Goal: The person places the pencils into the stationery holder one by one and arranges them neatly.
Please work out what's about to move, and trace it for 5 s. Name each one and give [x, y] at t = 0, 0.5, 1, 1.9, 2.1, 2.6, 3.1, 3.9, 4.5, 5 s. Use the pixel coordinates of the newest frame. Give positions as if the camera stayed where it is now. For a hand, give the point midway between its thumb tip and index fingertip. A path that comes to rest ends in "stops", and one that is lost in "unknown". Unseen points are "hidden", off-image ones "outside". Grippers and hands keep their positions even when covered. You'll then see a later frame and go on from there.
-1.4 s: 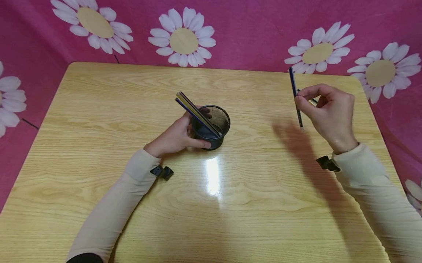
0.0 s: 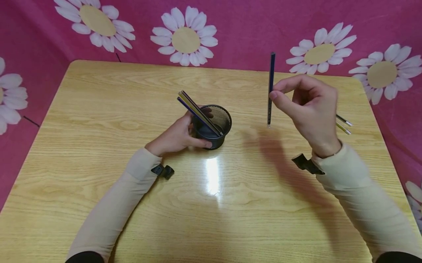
dark blue pencil: [271, 89] [253, 82] [232, 82] [208, 105] [205, 109] [197, 113] [195, 116] stops
right hand: [274, 92] [257, 88] [237, 85] [214, 110] [211, 113] [204, 117] [201, 117] [218, 110] [256, 102] [277, 98]

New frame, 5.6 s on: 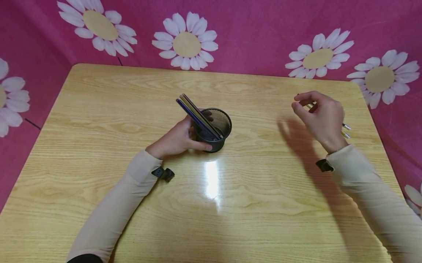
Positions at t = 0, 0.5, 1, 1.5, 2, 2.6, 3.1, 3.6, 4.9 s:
yellow pencil: [324, 118] [324, 118] [324, 118] [324, 118] [324, 118] [324, 118] [322, 116] [322, 117] [310, 110]
right hand: [294, 102] [305, 103] [314, 106] [317, 109] [317, 112] [319, 113] [319, 114] [318, 115] [307, 108]

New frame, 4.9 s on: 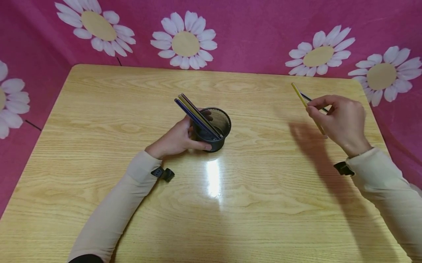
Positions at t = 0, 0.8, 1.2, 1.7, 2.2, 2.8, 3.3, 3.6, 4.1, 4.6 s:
yellow pencil: [309, 110] [285, 110] [268, 109] [248, 106] [230, 99] [212, 96] [201, 110] [199, 117] [196, 121] [194, 123]
right hand: [307, 107] [286, 109] [271, 110] [251, 108] [235, 103] [217, 99] [207, 112] [203, 118] [201, 122] [199, 123]

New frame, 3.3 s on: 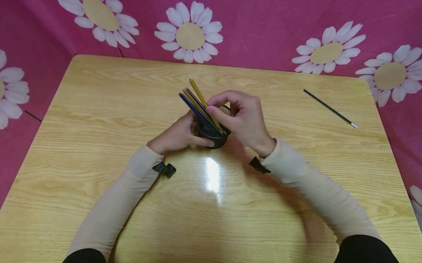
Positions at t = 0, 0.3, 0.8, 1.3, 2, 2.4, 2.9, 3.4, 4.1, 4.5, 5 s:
yellow pencil: [206, 106] [203, 112] [199, 117] stops
right hand: [212, 108] [208, 114] [205, 118] [203, 119] [216, 113] [251, 103] [279, 101] [297, 99] [315, 95] [323, 98] [323, 100]

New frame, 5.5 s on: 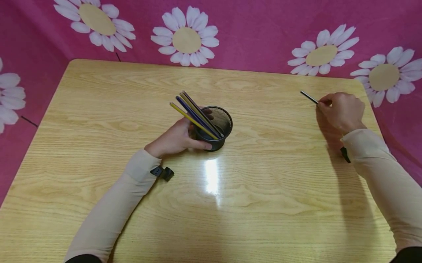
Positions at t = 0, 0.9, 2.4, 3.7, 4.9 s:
black pencil: [324, 108] [322, 106] [280, 104] [230, 102] [204, 115]
right hand: [319, 104] [316, 102] [281, 102] [238, 103] [211, 116]

